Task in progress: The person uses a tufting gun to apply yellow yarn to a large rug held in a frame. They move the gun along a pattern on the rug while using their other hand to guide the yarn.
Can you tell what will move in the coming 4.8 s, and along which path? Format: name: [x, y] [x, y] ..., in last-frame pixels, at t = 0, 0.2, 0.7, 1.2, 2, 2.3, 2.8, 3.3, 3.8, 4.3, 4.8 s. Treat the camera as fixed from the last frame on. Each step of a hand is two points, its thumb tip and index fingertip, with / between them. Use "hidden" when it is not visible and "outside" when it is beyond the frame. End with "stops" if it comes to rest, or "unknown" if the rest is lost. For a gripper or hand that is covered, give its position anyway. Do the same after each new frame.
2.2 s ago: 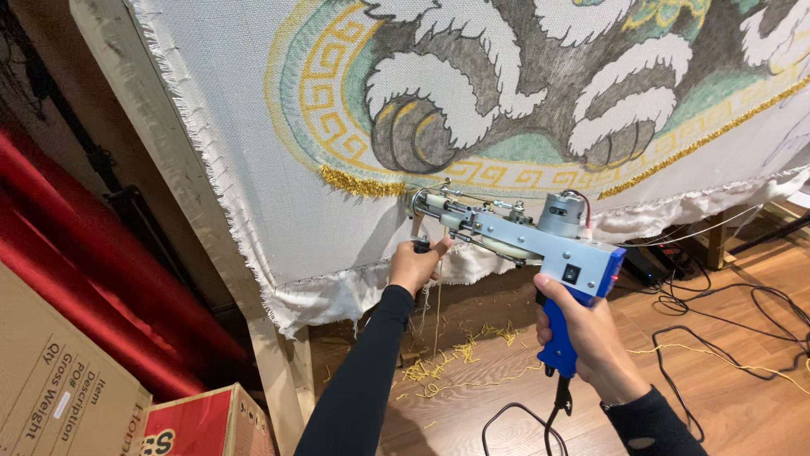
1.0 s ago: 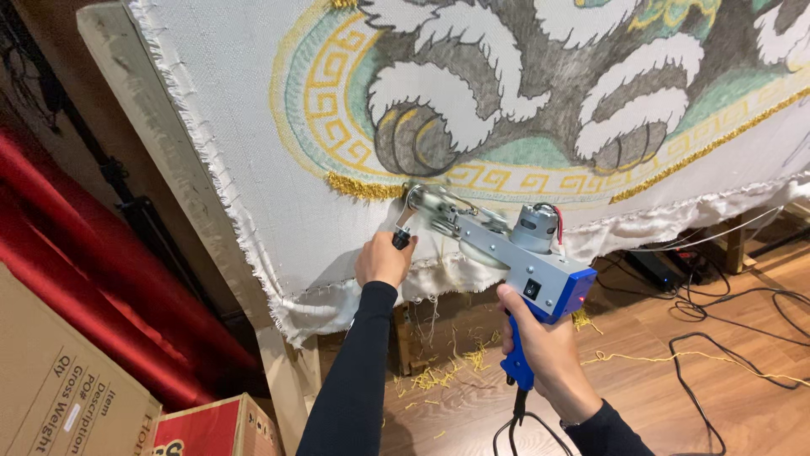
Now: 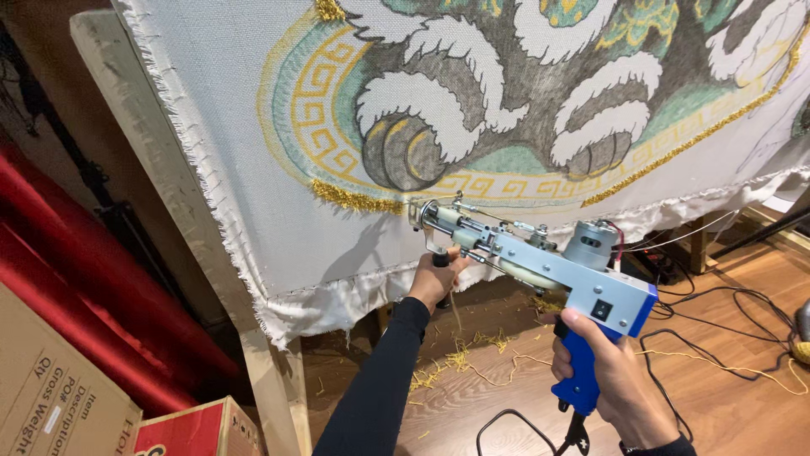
blue and silver tufting gun: [563, 276] [572, 280] [579, 274] [557, 276] [545, 267] [538, 262] [508, 257] [504, 255] [533, 260] [564, 273] [547, 271]
yellow yarn strand: [457, 317] [459, 318] [457, 317] [448, 321] [444, 319] [441, 317] [436, 303] [459, 303] [470, 301] [473, 316] [449, 317]
left hand: [466, 260]/[463, 255] [472, 257]/[454, 240] [472, 256]/[469, 265] [463, 267]/[463, 275] [458, 263]/[456, 271] [452, 257]/[446, 257] [416, 253]/[415, 254] [414, 240]/[410, 248] [452, 247]/[449, 241] [467, 259]/[467, 260] [460, 264]/[463, 266]
right hand: [567, 314]/[551, 323] [580, 319]/[557, 327] [586, 315]/[561, 324] [562, 311]/[542, 323] [548, 303]/[530, 318] [539, 297]/[526, 311] [497, 288]/[499, 300] [492, 282]/[492, 298] [533, 294]/[525, 305] [571, 315]/[552, 325] [551, 308]/[533, 321]

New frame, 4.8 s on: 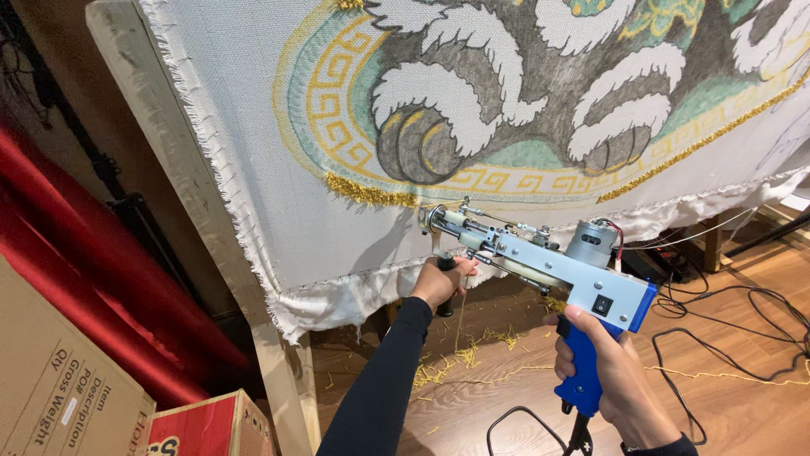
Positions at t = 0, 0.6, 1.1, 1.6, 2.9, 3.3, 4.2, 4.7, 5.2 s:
blue and silver tufting gun: [564, 271] [559, 269] [568, 274] [562, 267] [522, 253] [524, 251] [587, 270] [587, 271] [574, 268]
yellow yarn strand: [461, 317] [459, 314] [468, 315] [464, 313] [467, 308] [500, 295] [520, 323] [513, 330] [505, 334]
left hand: [472, 262]/[475, 265] [473, 260]/[471, 265] [477, 263]/[476, 271] [474, 259]/[470, 265] [434, 240]/[420, 250] [434, 237]/[426, 246] [493, 253]/[483, 250] [489, 258]/[490, 258] [486, 263]/[477, 270]
right hand: [570, 310]/[550, 323] [564, 308]/[546, 321] [576, 314]/[556, 325] [567, 304]/[547, 318] [510, 283]/[509, 299] [513, 281]/[508, 299] [592, 316]/[570, 325] [594, 313]/[572, 324] [580, 308]/[560, 325]

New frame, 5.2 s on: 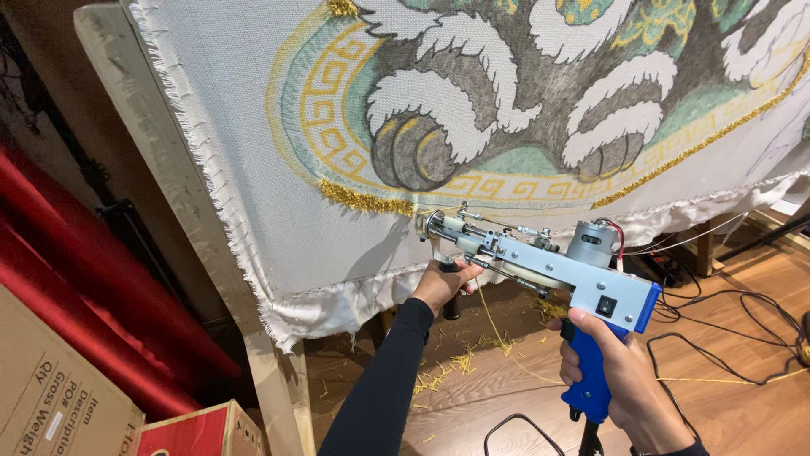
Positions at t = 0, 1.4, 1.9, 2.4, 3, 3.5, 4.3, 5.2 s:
blue and silver tufting gun: [567, 272] [515, 264] [514, 260] [546, 265] [599, 282] [623, 276] [647, 269] [751, 226]
yellow yarn strand: [500, 339] [486, 306] [596, 309] [642, 334] [592, 307] [582, 306] [595, 321] [653, 327]
left hand: [480, 268]/[472, 275] [433, 250]/[421, 261] [432, 242]/[424, 257] [467, 248]/[457, 250] [494, 262]/[491, 270] [515, 270]/[511, 279] [535, 271]/[534, 274] [591, 244]/[596, 252]
right hand: [574, 313]/[554, 329] [508, 297]/[507, 309] [506, 289]/[503, 305] [550, 305]/[541, 315] [612, 330]/[583, 334] [652, 321]/[623, 336] [689, 314]/[654, 333] [791, 310]/[701, 272]

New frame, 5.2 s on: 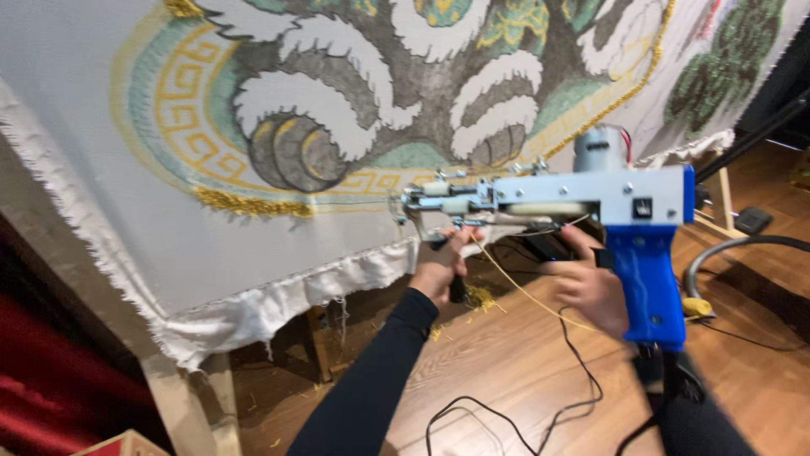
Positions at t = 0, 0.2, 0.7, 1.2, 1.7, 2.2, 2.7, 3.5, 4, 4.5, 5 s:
blue and silver tufting gun: [582, 196] [577, 168] [381, 148] [372, 185] [402, 172] [478, 193] [473, 241] [460, 242] [451, 238] [435, 241] [425, 245]
yellow yarn strand: [525, 294] [488, 297] [533, 281] [508, 44] [448, 371] [369, 326] [378, 327] [372, 327] [368, 321] [363, 321] [352, 319]
ball of yellow yarn: [697, 308] [697, 308] [713, 345] [690, 400] [628, 437] hidden hidden hidden hidden hidden hidden
left hand: [468, 228]/[475, 235] [449, 211]/[457, 221] [295, 199]/[302, 198] [276, 207]/[280, 205] [295, 212]/[295, 220] [379, 248]/[378, 252] [386, 265]/[387, 272] [378, 262]/[375, 271] [371, 264]/[372, 269] [364, 263]/[365, 267] [353, 252]/[344, 267]
right hand: [607, 260]/[552, 240] [505, 335]/[494, 310] [751, 319]/[762, 317] outside [500, 230]/[441, 246] [500, 216]/[487, 248] [489, 266]/[485, 288] [470, 265]/[461, 290] [457, 261]/[454, 286] [436, 266]/[438, 287] [416, 285]/[407, 294]

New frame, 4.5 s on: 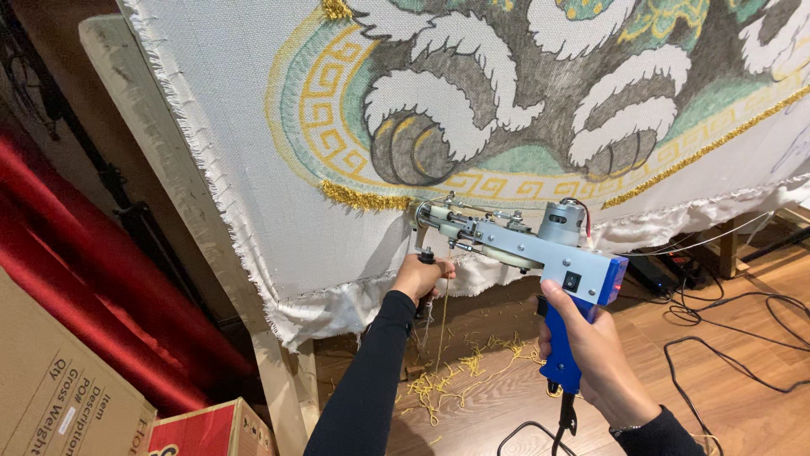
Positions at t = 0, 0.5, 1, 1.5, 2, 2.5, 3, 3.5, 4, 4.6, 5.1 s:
blue and silver tufting gun: [539, 253] [528, 257] [518, 263] [516, 260] [519, 260] [557, 262] [586, 276] [562, 270] [558, 268] stops
yellow yarn strand: [443, 323] [435, 321] [444, 316] [433, 320] [438, 318] [441, 338] [472, 325] [459, 325] stops
left hand: [450, 263]/[450, 267] [443, 252]/[430, 266] [427, 249]/[416, 269] [425, 244]/[414, 264] [428, 242]/[414, 260] [469, 257]/[469, 256] [477, 264]/[483, 272] [467, 269]/[466, 275] [468, 264]/[463, 273] stops
right hand: [548, 286]/[544, 308] [521, 304]/[507, 310] [502, 311]/[499, 319] [499, 306]/[497, 314] [504, 306]/[498, 312] [565, 320]/[565, 328] [595, 331]/[571, 327] [571, 324]/[556, 324] [565, 321]/[547, 321] [558, 318]/[543, 320] [554, 316]/[540, 319]

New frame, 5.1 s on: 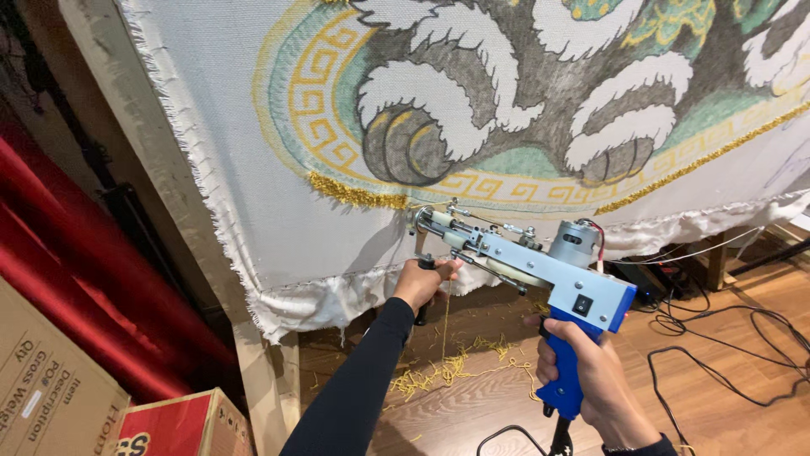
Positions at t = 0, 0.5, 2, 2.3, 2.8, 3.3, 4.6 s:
blue and silver tufting gun: [551, 271] [519, 265] [512, 261] [540, 266] [595, 289] [565, 285] [532, 267]
yellow yarn strand: [445, 323] [438, 315] [448, 313] [453, 315] [469, 333] [451, 335] [445, 315]
left hand: [458, 262]/[452, 271] [435, 252]/[421, 265] [424, 241]/[410, 256] [445, 251]/[444, 243] [486, 267]/[488, 276] [467, 276]/[466, 283] [445, 252]/[445, 258]
right hand: [549, 324]/[535, 326] [512, 313]/[504, 314] [498, 307]/[490, 314] [535, 322]/[530, 324] [599, 350]/[567, 342] [570, 344]/[541, 338] [530, 316]/[522, 312]

